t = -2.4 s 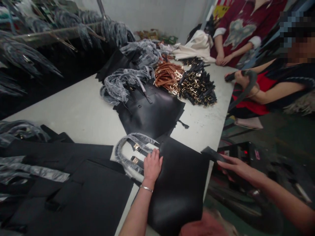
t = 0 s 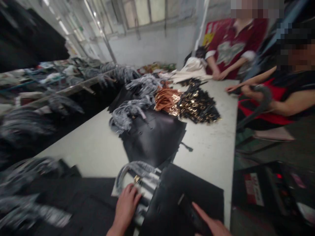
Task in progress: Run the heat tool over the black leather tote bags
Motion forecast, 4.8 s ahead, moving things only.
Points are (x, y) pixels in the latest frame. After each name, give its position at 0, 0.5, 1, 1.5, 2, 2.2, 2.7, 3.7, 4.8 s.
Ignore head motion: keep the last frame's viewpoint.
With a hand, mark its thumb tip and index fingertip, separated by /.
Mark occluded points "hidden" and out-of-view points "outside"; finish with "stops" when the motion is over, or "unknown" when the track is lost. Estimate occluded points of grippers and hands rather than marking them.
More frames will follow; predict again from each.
black heat tool with hose: (193, 213) (192, 213) (190, 213) outside outside (170, 232) outside (166, 228) (203, 228)
black leather tote panel with wrapped handle: (182, 206) (183, 217) (184, 230) (189, 222) (187, 223) (189, 221) (191, 218) (191, 218) (188, 222)

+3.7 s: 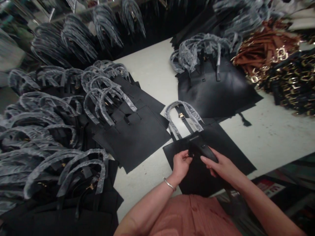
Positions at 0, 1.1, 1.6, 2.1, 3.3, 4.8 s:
black heat tool with hose: (204, 149) (231, 168) hidden hidden (208, 153) (211, 169)
black leather tote panel with wrapped handle: (209, 161) (202, 161) (264, 139) (214, 169) stops
left hand: (192, 159)/(196, 154) (193, 139)/(193, 137) (232, 132)/(241, 137) (168, 141)/(167, 139) (194, 154)/(196, 143) (191, 148)/(197, 144)
right hand: (203, 158)/(204, 148) (228, 171)/(230, 162) unknown

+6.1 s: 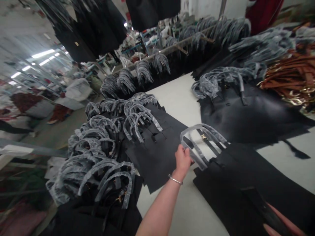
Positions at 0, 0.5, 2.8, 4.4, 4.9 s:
black heat tool with hose: (268, 215) (262, 211) (244, 205) hidden hidden
black leather tote panel with wrapped handle: (249, 197) (152, 147) stops
left hand: (188, 149)/(189, 150) (173, 134)/(172, 129) (235, 235)/(229, 212) unknown

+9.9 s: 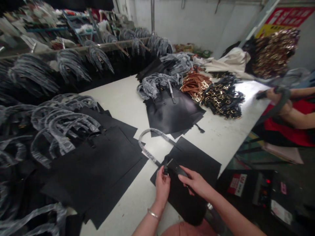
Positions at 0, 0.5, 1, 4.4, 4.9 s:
black heat tool with hose: (178, 170) (173, 174) (229, 178) (276, 180) (211, 148)
black leather tote panel with wrapped handle: (187, 178) (192, 178) (190, 178) (195, 164) (195, 165)
left hand: (169, 174)/(166, 166) (163, 167)/(166, 174) (186, 170)/(189, 162) (200, 172)/(202, 161) (196, 150)/(193, 145)
right hand: (180, 176)/(179, 167) (176, 179)/(174, 170) (229, 178)/(227, 174) (255, 179)/(257, 177) (211, 150)/(209, 146)

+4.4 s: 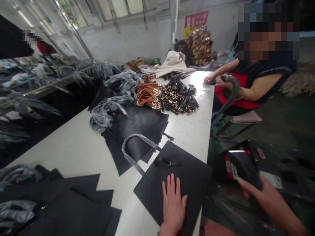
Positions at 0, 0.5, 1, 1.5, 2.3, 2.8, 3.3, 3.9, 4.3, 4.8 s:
black heat tool with hose: (245, 169) (181, 159) (176, 157) (175, 154) (193, 151) (179, 161) (165, 171) (171, 187) (163, 188) (163, 178)
black leather tote panel with wrapped handle: (175, 187) (173, 189) (172, 186) (173, 186) (172, 187) (170, 188) (168, 189) (174, 190) (170, 189) (169, 190)
left hand: (182, 193)/(180, 178) (169, 168)/(165, 163) (168, 165)/(166, 163) (166, 166)/(167, 166) (162, 168)/(162, 166) unknown
right hand: (228, 179)/(231, 172) (181, 164)/(180, 156) (174, 162)/(174, 154) (171, 158)/(172, 151) (191, 157)/(194, 147) unknown

